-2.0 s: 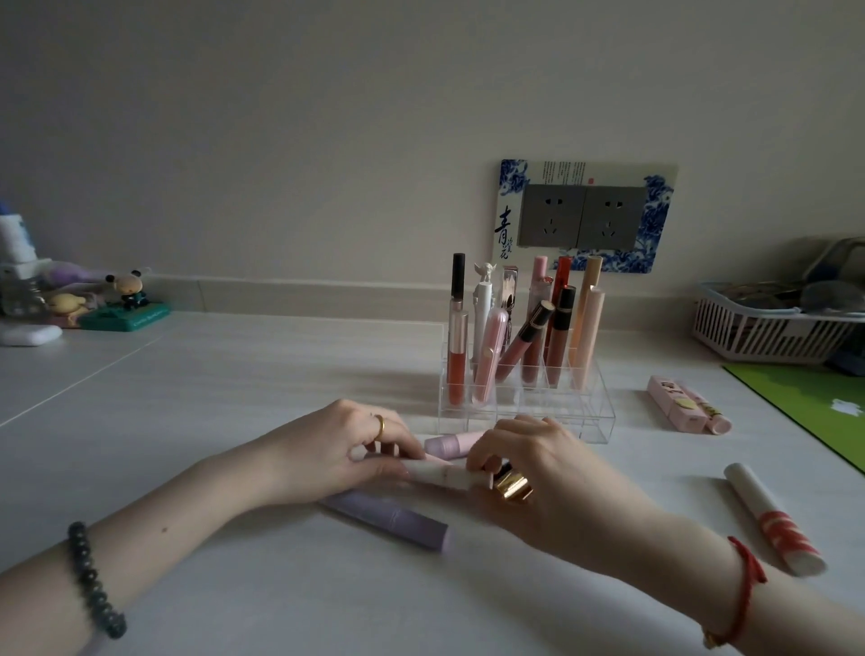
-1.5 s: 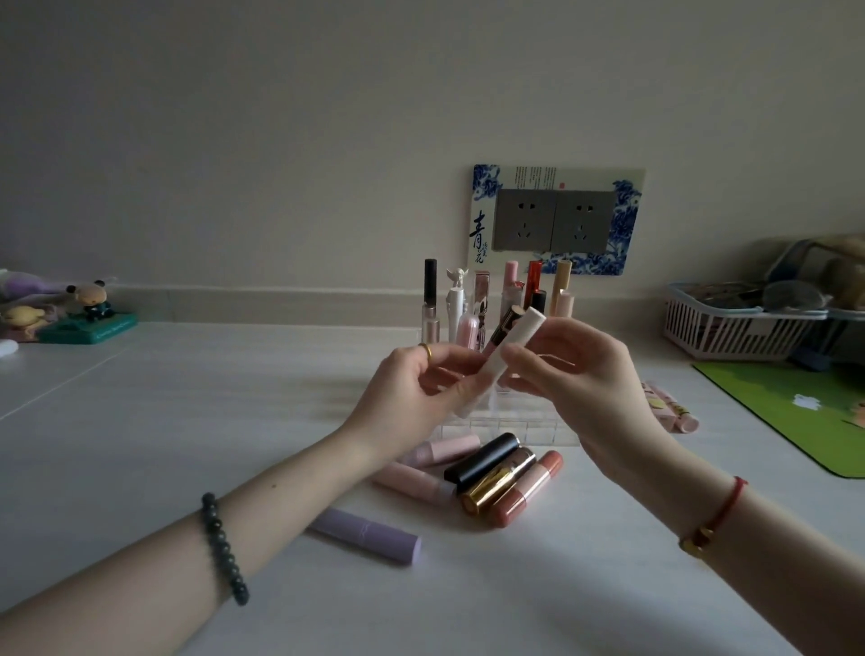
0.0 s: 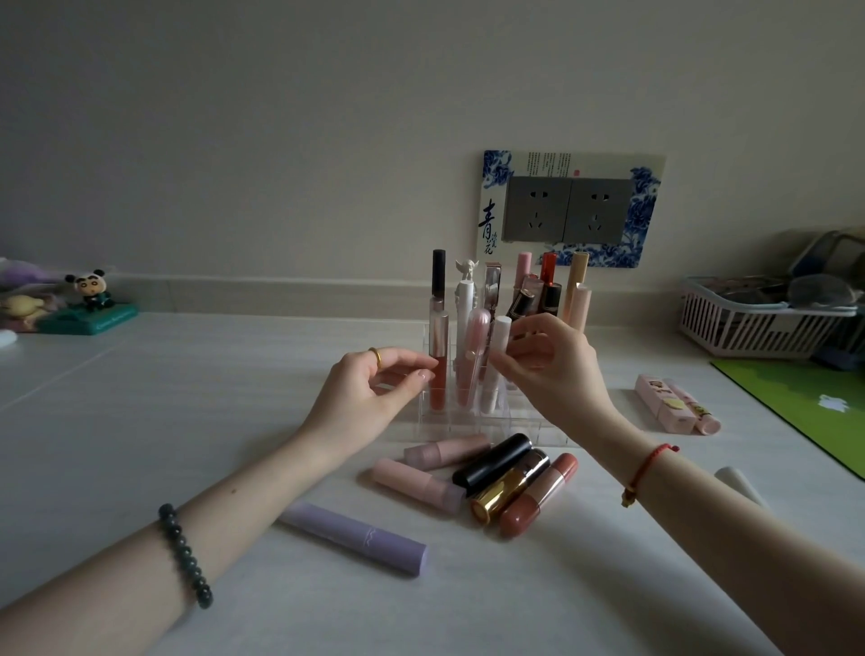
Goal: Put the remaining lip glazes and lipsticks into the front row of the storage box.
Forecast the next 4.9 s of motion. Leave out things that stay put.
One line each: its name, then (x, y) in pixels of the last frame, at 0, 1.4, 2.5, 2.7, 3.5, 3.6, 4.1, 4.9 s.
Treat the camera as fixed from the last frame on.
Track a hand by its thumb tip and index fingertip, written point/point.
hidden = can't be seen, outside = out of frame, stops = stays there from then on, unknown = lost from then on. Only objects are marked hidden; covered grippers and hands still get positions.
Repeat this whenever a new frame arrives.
long purple lip glaze: (355, 537) (355, 537) (523, 363) (540, 341) (536, 340) (534, 341) (529, 361) (533, 357)
left hand: (429, 375)/(442, 366) (386, 509)/(408, 477) (527, 377)/(532, 360) (550, 345)/(547, 334) (552, 370)/(541, 309) (551, 371)/(540, 309) (545, 392)/(539, 331) (439, 381)/(453, 364)
right hand: (489, 356)/(503, 331) (401, 518)/(396, 477) (531, 349)/(537, 308) (547, 321)/(553, 280) (543, 313)/(547, 279) (539, 319)/(544, 285) (529, 345)/(536, 311) (496, 392)/(481, 366)

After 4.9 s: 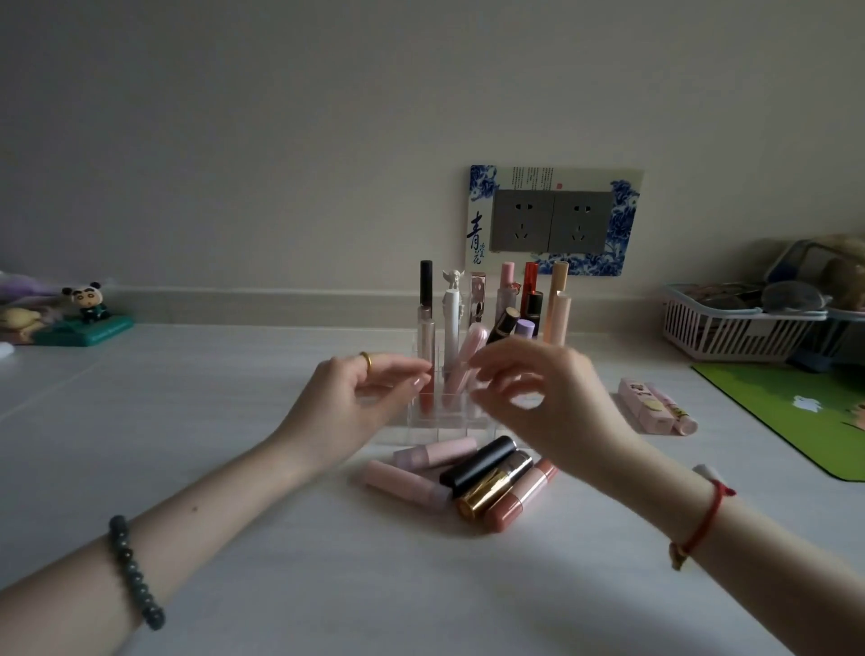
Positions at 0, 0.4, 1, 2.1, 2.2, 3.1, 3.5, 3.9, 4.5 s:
frosted pink lip glaze: (408, 486) (395, 477) (407, 451) (424, 395) (422, 397) (428, 405) stops
coral rounded lipstick: (522, 495) (522, 495) (522, 495) (522, 495) (522, 495) (522, 495) (522, 495) (561, 504) (604, 368)
left hand: (425, 385)/(438, 369) (406, 478)/(427, 450) (416, 465)/(433, 429) (434, 401)/(433, 386) (432, 402)/(432, 387) (493, 354)/(484, 319) (583, 454)/(578, 409) (554, 477)/(566, 451) (580, 362)/(577, 353)
right hand: (479, 394)/(464, 370) (396, 491)/(387, 463) (414, 458)/(398, 432) (421, 379)/(422, 356) (421, 381)/(420, 359) (541, 352)/(528, 327) (560, 468)/(539, 433) (544, 477)/(532, 459) (573, 352)/(567, 317)

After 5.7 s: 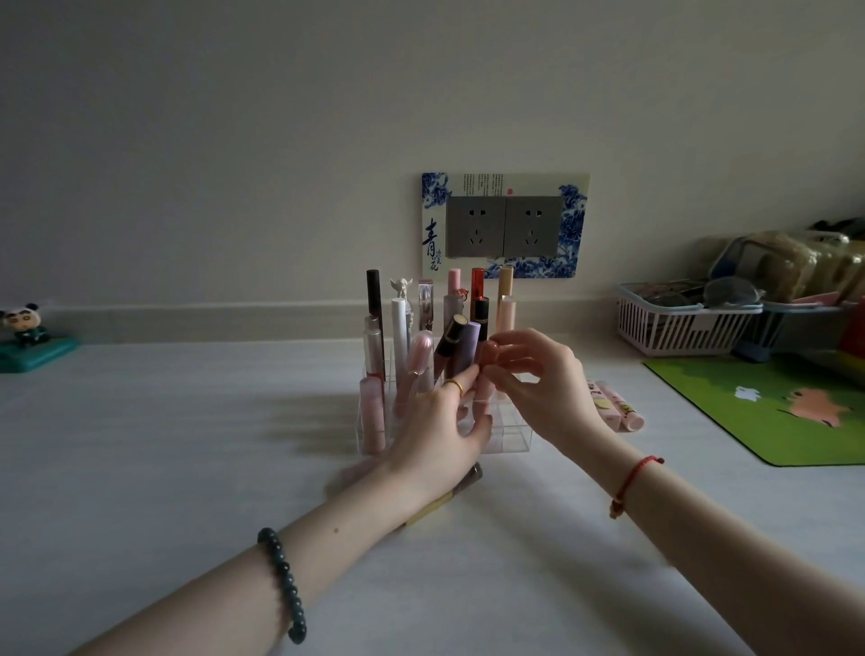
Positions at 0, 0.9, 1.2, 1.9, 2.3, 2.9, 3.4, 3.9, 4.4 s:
coral rounded lipstick: (484, 380) (494, 381) (491, 363) stops
white tube with red pattern: (675, 517) (675, 517) (675, 517) (669, 502) (586, 372) (523, 357) (515, 364) (511, 385) (509, 387)
left hand: (493, 403)/(487, 352) (513, 411)/(507, 352) (626, 480)/(598, 394) (700, 531)/(664, 475) (590, 421)/(592, 374) (529, 401)/(518, 349) (521, 407)/(510, 356) (524, 411)/(517, 367) (516, 408)/(519, 358)
right hand: (484, 371)/(487, 343) (520, 352)/(526, 315) (600, 394)/(593, 366) (630, 449)/(632, 460) (575, 342)/(575, 318) (519, 340)/(518, 306) (513, 347)/(511, 315) (506, 375)/(503, 347) (515, 333)/(517, 299)

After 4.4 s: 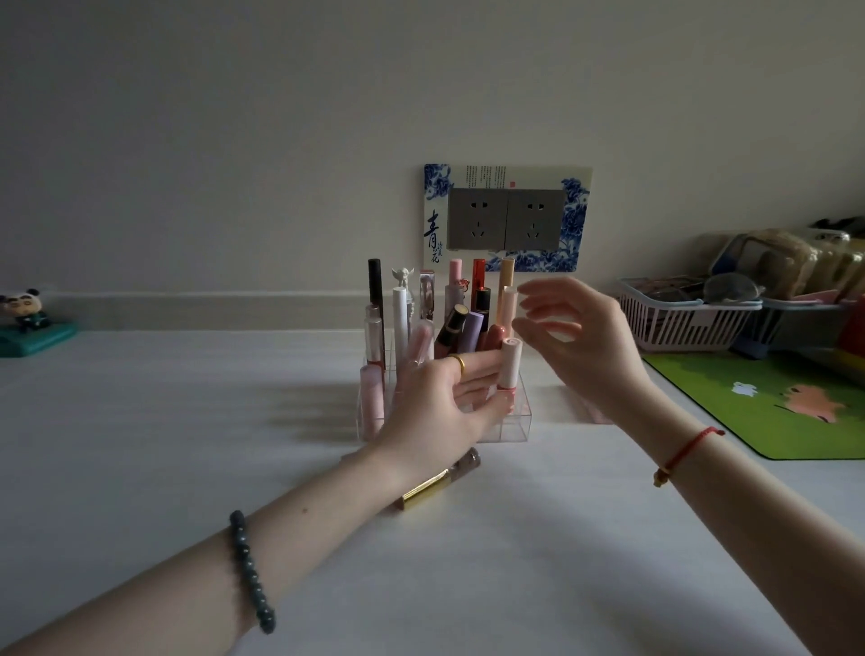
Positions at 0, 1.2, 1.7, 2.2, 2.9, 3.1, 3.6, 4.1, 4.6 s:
white tube with red pattern: (508, 375) (481, 372) stops
frosted pink lip glaze: hidden (379, 438) (394, 378) (395, 384) (391, 404) (390, 405) (378, 398) stops
left hand: (515, 397)/(519, 347) (367, 442)/(374, 421) (401, 376)/(400, 337) (406, 360)/(406, 345) (403, 378)/(405, 358) (399, 385)/(404, 357) (438, 443)/(430, 399) (429, 515)/(417, 477) (428, 488)/(418, 466)
right hand: (515, 323)/(518, 290) (415, 467)/(398, 453) (391, 397)/(388, 374) (389, 398)/(396, 375) (390, 398)/(396, 377) (397, 400)/(400, 375) (454, 412)/(441, 389) (435, 491)/(422, 459) (435, 476)/(425, 451)

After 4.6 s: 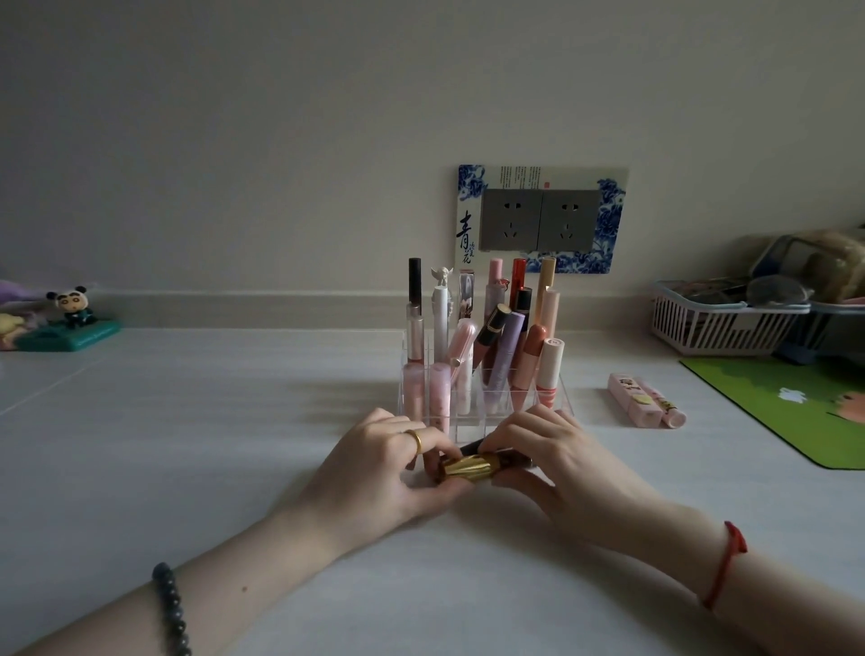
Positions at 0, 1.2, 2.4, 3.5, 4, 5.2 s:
gold-capped lip glaze: (487, 465) (475, 389) stops
black lipstick: (472, 448) (472, 448) (474, 459) (511, 369) (506, 390) (502, 400)
left hand: (476, 486)/(464, 464) (460, 425)/(469, 381) (465, 470)/(476, 444) (505, 412)/(498, 361) (499, 428)/(497, 379) (683, 418)/(651, 351)
right hand: (483, 474)/(470, 450) (467, 393)/(471, 376) (481, 468)/(459, 432) (503, 380)/(503, 350) (500, 391)/(501, 367) (633, 360)/(625, 340)

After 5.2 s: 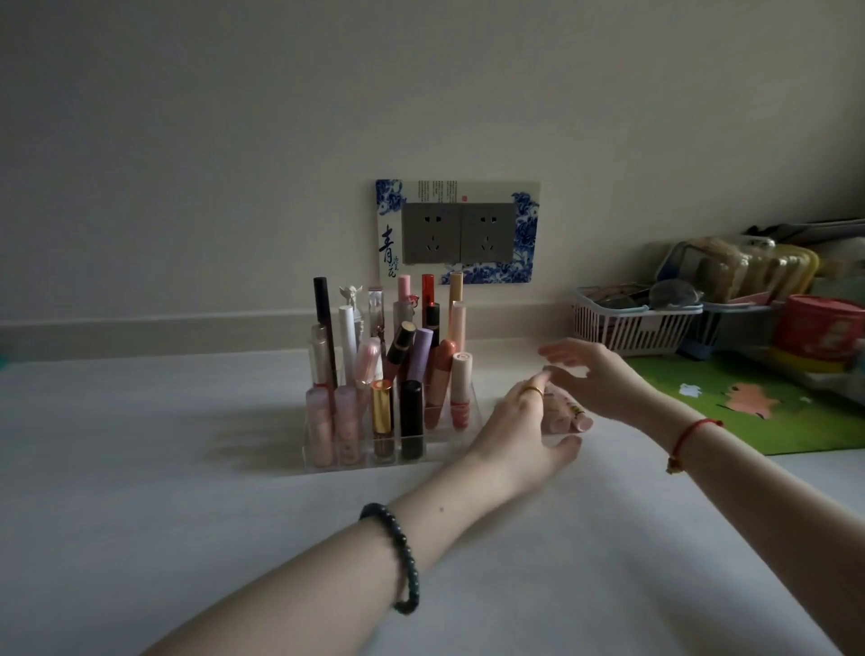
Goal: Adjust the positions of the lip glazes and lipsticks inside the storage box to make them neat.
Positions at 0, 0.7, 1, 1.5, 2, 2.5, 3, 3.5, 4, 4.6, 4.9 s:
square pink patterned lipstick: (556, 413) (558, 402) (554, 365) (456, 374) (439, 413) stops
round pink patterned lip tube: (577, 414) (577, 414) (577, 414) (577, 414) (577, 414) (577, 414) (577, 414) (547, 402) (485, 371) (464, 413) (463, 415)
left hand: (582, 424)/(554, 359) (557, 404)/(532, 349) (566, 390)/(546, 330) (452, 437)/(456, 400) (440, 479)/(452, 470) (339, 444)/(305, 387) (344, 460)/(309, 381) (341, 453)/(312, 385) stops
right hand: (543, 368)/(537, 349) (542, 367)/(545, 368) (538, 337)/(541, 327) (444, 356)/(448, 318) (428, 407)/(426, 372) (443, 412)/(431, 378) (551, 357)/(554, 341) (536, 386)/(548, 377) (486, 371)/(490, 328) (466, 415)/(463, 378) (465, 417)/(462, 380)

